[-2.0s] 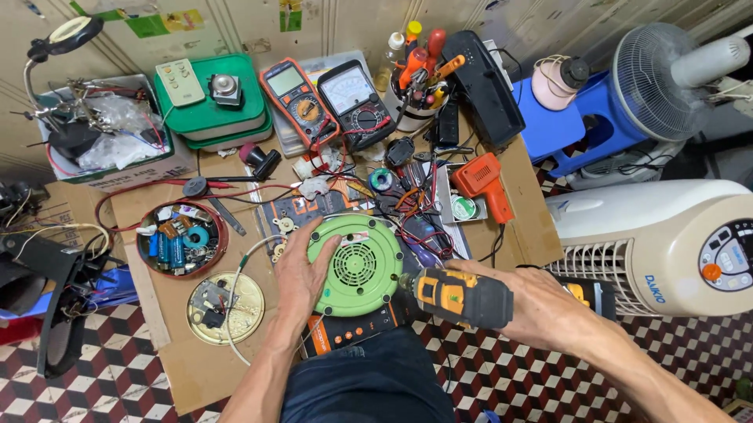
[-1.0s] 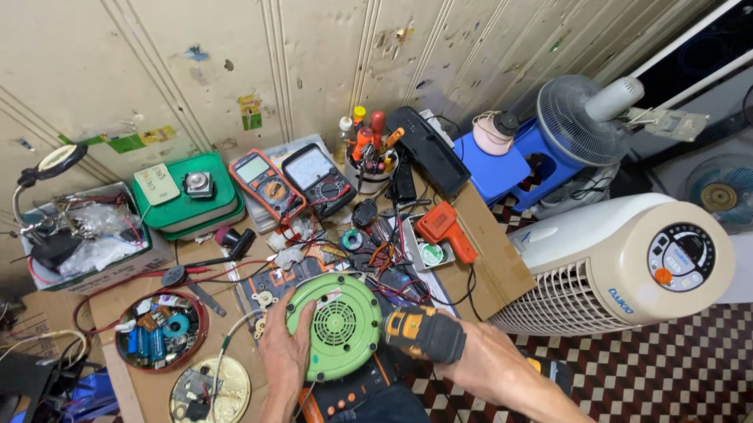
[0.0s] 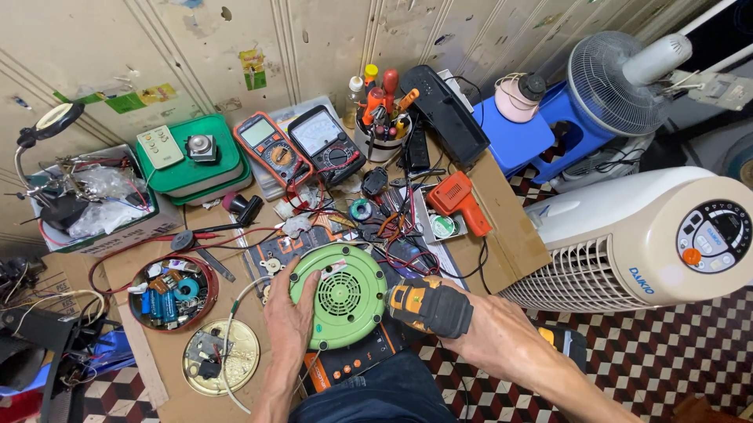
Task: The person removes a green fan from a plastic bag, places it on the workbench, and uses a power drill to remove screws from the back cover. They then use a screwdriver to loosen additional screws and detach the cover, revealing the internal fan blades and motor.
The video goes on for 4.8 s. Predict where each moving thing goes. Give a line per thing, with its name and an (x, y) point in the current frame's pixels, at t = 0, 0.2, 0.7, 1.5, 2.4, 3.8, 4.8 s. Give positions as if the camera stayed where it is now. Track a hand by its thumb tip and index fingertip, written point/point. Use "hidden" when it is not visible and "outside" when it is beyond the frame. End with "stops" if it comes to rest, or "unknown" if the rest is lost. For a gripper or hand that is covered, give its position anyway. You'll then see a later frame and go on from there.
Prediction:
yellow and black cordless drill: (431, 308) (430, 308) (436, 311) (428, 303) (430, 301) (475, 339) (391, 331)
right hand: (444, 336)/(435, 292) (444, 333)/(429, 279) (438, 342)/(447, 332) (431, 332)/(438, 310) (427, 333)/(441, 318) (456, 379)/(447, 344) (395, 360)/(407, 348)

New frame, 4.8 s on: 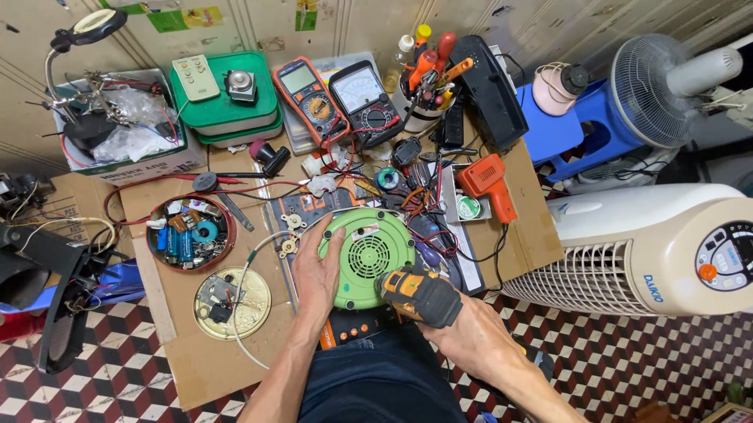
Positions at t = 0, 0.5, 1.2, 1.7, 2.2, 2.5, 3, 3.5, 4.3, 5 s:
green round fan: (367, 257) (366, 255) (359, 252) (356, 250) (338, 255) (341, 260) (363, 251) (365, 244) (359, 244) (365, 236)
yellow and black cordless drill: (421, 296) (439, 286) (596, 269) (556, 221) (539, 210) stops
purple-handled screwdriver: (431, 255) (431, 255) (431, 255) (431, 255) (431, 255) (431, 255) (431, 255) (431, 255) (431, 255) (428, 240)
left hand: (341, 231)/(329, 216) (343, 230)/(330, 214) (330, 230)/(318, 213) (348, 235)/(316, 215) (371, 243)/(339, 225) (368, 253)/(341, 236) (356, 256)/(342, 243) (356, 247)/(342, 232) (356, 247)/(340, 235) (336, 257)/(328, 238)
right hand: (423, 324)/(433, 314) (421, 320)/(420, 290) (571, 270)/(570, 263) (547, 217)/(540, 213) (531, 175)/(529, 180) (479, 34)/(471, 18) (484, 54)/(479, 47) (488, 182)/(504, 165) (495, 196)/(507, 166) (426, 256)/(432, 242)

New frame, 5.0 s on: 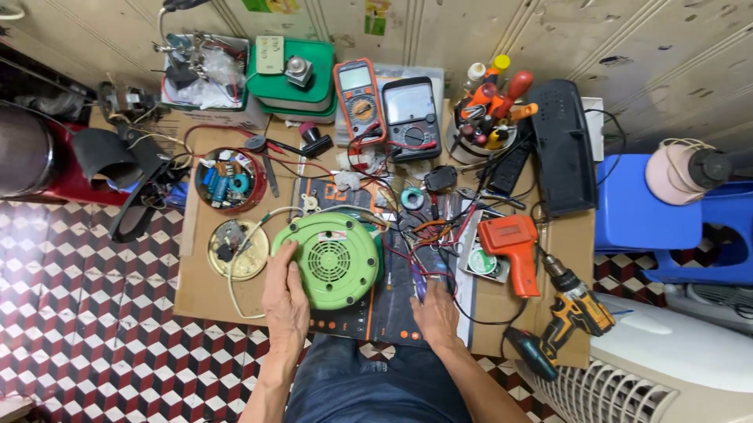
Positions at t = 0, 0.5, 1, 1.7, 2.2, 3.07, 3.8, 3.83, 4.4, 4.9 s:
green round fan: (328, 258) (322, 268) (315, 268) (311, 267) (309, 267) (312, 267) (313, 268) (313, 267) (314, 272) (318, 264)
purple-handled screwdriver: (419, 282) (456, 340) (328, 256) (307, 242) (295, 239) (280, 246) (300, 242) (300, 241) (297, 251) (335, 238)
left hand: (292, 267)/(291, 247) (293, 255)/(276, 219) (298, 256)/(285, 222) (301, 253)/(287, 222) (299, 253)/(286, 222) (299, 254)/(287, 223) (299, 257)/(288, 225) (300, 256)/(288, 224) (299, 257)/(290, 225) (306, 251)/(291, 223)
right hand: (413, 297)/(426, 285) (438, 337)/(453, 324) (324, 252)/(338, 240) (300, 243)/(311, 228) (293, 241)/(301, 225) (286, 254)/(282, 238) (300, 245)/(312, 236) (300, 246)/(312, 238) (300, 264)/(294, 249) (343, 244)/(353, 250)

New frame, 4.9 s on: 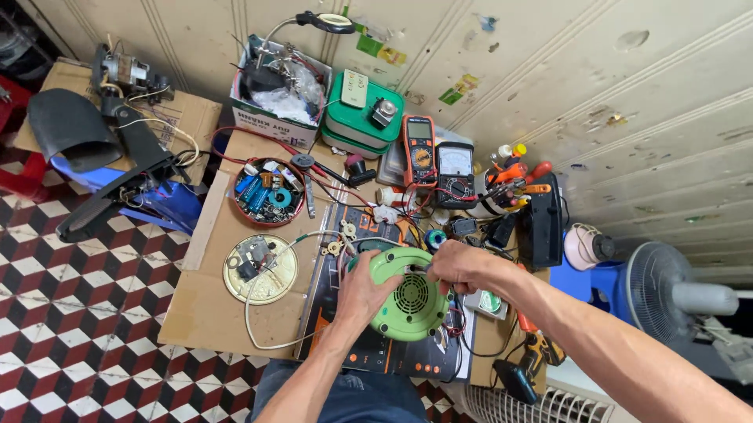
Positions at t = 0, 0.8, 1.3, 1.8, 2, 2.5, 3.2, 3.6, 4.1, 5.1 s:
purple-handled screwdriver: (428, 271) hidden hidden hidden hidden (453, 268) (445, 271) (444, 271) (443, 272) hidden
left hand: (400, 280)/(376, 251) (393, 279)/(374, 252) (400, 282)/(381, 251) (422, 284)/(426, 271) stops
right hand: (432, 277)/(439, 284) (438, 272)/(426, 257) (420, 268)/(426, 258) (431, 236)/(438, 229) (442, 248)/(465, 252) (443, 270)/(453, 255) (436, 269)/(439, 254) (436, 265)/(439, 255) (437, 267)/(444, 251) (436, 263)/(447, 257)

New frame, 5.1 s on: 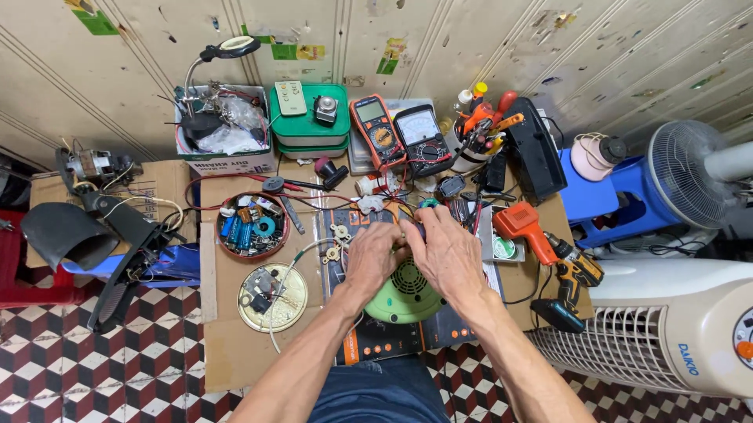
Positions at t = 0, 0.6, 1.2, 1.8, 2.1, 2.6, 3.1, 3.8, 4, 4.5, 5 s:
purple-handled screwdriver: hidden hidden hidden (480, 266) (487, 309) (447, 314) (439, 303) (444, 307) (443, 306) (445, 303) (444, 299)
left hand: (407, 250)/(405, 236) (408, 252)/(404, 235) (403, 253)/(407, 233) (399, 266)/(386, 235) (399, 263)/(386, 236) (398, 259)/(381, 239) stops
right hand: (407, 228)/(417, 219) (411, 231)/(415, 219) (419, 236)/(418, 215) (468, 265)/(481, 252) (477, 304)/(493, 293) (439, 314)/(446, 302) (434, 311)/(441, 298) (436, 308)/(444, 297) stops

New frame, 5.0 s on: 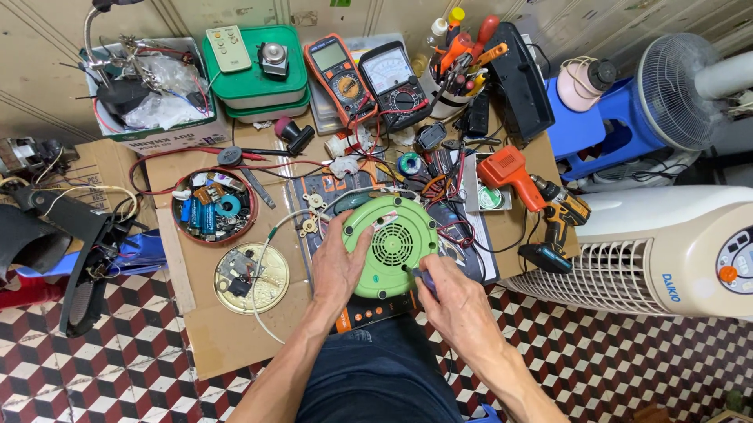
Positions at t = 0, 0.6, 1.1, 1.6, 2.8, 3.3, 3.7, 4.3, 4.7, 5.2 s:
purple-handled screwdriver: (424, 278) (416, 285) (418, 277) hidden (412, 278) (409, 280) (406, 274) hidden hidden hidden
left hand: (370, 231)/(348, 212) (372, 227)/(355, 206) (375, 221)/(362, 198) (375, 222)/(363, 198) (398, 277)/(396, 266) (396, 277)/(402, 263) (393, 274)/(399, 264) (395, 274)/(395, 264) stops
right hand: (418, 285)/(424, 271) (417, 293)/(417, 279) (430, 302)/(423, 290) (413, 304)/(411, 278) (413, 287)/(415, 266) (411, 293)/(409, 266) (409, 287)/(405, 255) (406, 272)/(412, 251) stops

